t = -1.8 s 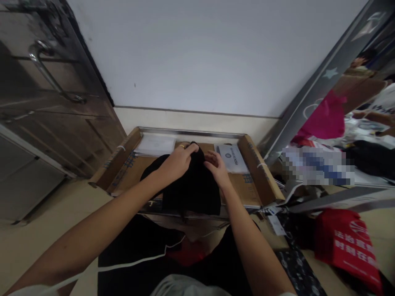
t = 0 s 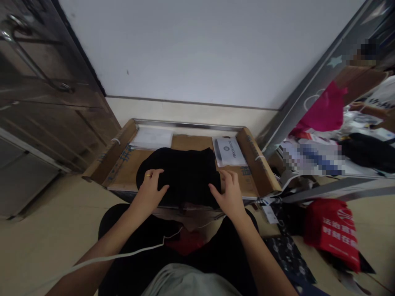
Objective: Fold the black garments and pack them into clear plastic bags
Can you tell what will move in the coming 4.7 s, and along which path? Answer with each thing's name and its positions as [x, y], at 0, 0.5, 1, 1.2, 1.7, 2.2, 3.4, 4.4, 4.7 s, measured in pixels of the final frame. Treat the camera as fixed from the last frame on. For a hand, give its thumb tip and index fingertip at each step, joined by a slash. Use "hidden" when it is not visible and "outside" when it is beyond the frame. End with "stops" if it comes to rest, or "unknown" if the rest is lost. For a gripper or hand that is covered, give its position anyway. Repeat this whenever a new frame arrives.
clear plastic bag with printed logo: [228, 151] [228, 151] [228, 151] [228, 151] [228, 151] [228, 151] [228, 151] [228, 151] [224, 143]
left hand: [166, 184]/[164, 171] [167, 172]/[168, 168] [174, 146]/[169, 148] [172, 146]/[169, 150] [169, 147]/[166, 149] [190, 173]/[192, 161] [140, 162]/[140, 166] [181, 160]/[185, 161] [178, 160]/[183, 161]
right hand: [212, 185]/[219, 170] [219, 195]/[214, 194] [213, 146]/[211, 145] [210, 146]/[208, 146] [210, 146]/[208, 147] [208, 147]/[206, 148] [210, 150]/[207, 149] [228, 160]/[234, 155] [231, 160]/[235, 156]

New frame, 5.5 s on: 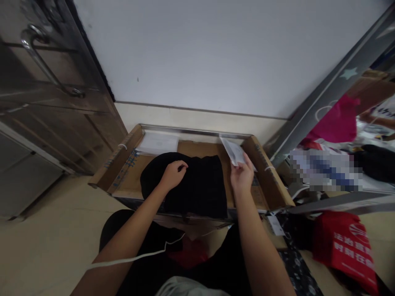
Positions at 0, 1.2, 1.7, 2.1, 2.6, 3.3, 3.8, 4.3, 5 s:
clear plastic bag with printed logo: [236, 153] [205, 155] [205, 155] [202, 157] [201, 156] [204, 157] [205, 156] [206, 151] [223, 152]
left hand: [184, 167]/[188, 168] [204, 172]/[195, 166] [199, 164]/[191, 158] [192, 156]/[185, 150] [179, 143]/[171, 138] [198, 150]/[195, 156] [204, 148]/[198, 149] unknown
right hand: [239, 164]/[244, 154] [205, 168]/[202, 160] [207, 170]/[202, 160] [205, 171]/[200, 162] [209, 171]/[208, 168] [211, 170]/[208, 167] [209, 172]/[206, 167] [221, 158]/[222, 150] [234, 161]/[240, 153]

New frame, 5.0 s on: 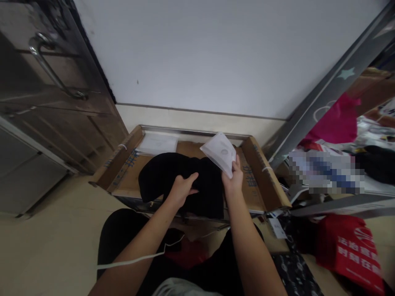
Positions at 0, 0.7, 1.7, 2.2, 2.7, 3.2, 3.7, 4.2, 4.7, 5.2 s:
clear plastic bag with printed logo: [220, 153] [200, 163] [164, 144] [159, 143] stops
left hand: [200, 173]/[197, 174] [183, 160]/[183, 151] [157, 146]/[161, 142] [165, 153]/[168, 152] [161, 152]/[160, 153] [154, 154]/[156, 153] [206, 198]/[217, 196] [200, 187]/[206, 182] [191, 149]/[196, 153] [180, 178]/[178, 170]
right hand: [232, 161]/[237, 154] [216, 161]/[215, 153] [225, 160]/[219, 152] [224, 161]/[219, 153] [223, 161]/[220, 154] [224, 161]/[221, 155] [229, 161]/[227, 157] [229, 162]/[228, 158] [208, 172]/[210, 155] [221, 176]/[221, 173]

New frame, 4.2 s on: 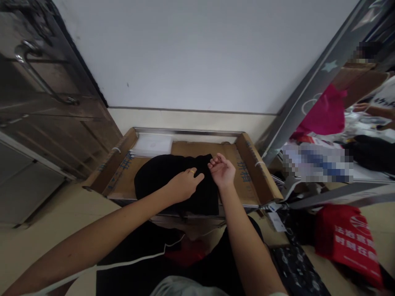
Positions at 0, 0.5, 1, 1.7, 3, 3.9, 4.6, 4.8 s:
black garment: [183, 176] [186, 181] [185, 186] [182, 185] [185, 182] [186, 183] [182, 182] [183, 181]
left hand: [194, 186]/[200, 179] [182, 148]/[187, 151] [173, 177]/[171, 170] [168, 190]/[168, 183] [166, 154]/[169, 153] [171, 159]/[168, 162] [147, 173]/[148, 161] [148, 180]/[147, 165]
right hand: [222, 159]/[220, 155] [201, 170]/[203, 153] [214, 173]/[214, 171] [211, 185]/[210, 180] [212, 153]/[214, 155] stops

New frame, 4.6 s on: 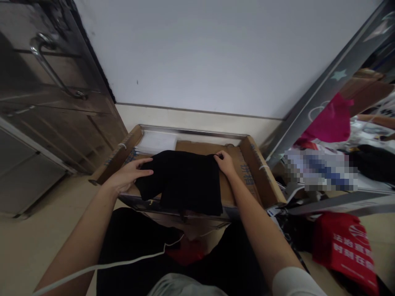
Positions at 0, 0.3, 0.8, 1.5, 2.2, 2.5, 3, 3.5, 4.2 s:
left hand: [154, 170]/[154, 158] [153, 177]/[152, 163] [152, 177]/[142, 164] [152, 149]/[148, 155] [150, 150]/[149, 154] [153, 151]/[154, 154] [152, 159]/[149, 163] [156, 172]/[160, 160] [197, 170]/[198, 163]
right hand: [215, 155]/[216, 156] [215, 155]/[216, 157] [215, 155]/[216, 156] [225, 153]/[223, 156] [224, 154]/[223, 156] [215, 157]/[214, 153] stops

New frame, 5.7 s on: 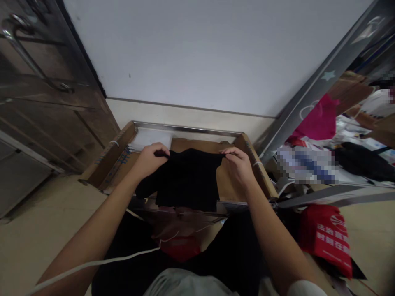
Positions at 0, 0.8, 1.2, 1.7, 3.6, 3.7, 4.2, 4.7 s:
left hand: [166, 158]/[169, 156] [156, 189]/[162, 190] [171, 174]/[171, 170] [172, 179]/[178, 171] unknown
right hand: [226, 154]/[225, 154] [226, 200]/[220, 202] [188, 195]/[185, 188] [191, 203]/[190, 207] [216, 170]/[203, 171] [212, 170]/[202, 171] [209, 173]/[206, 171] [206, 170]/[202, 168]

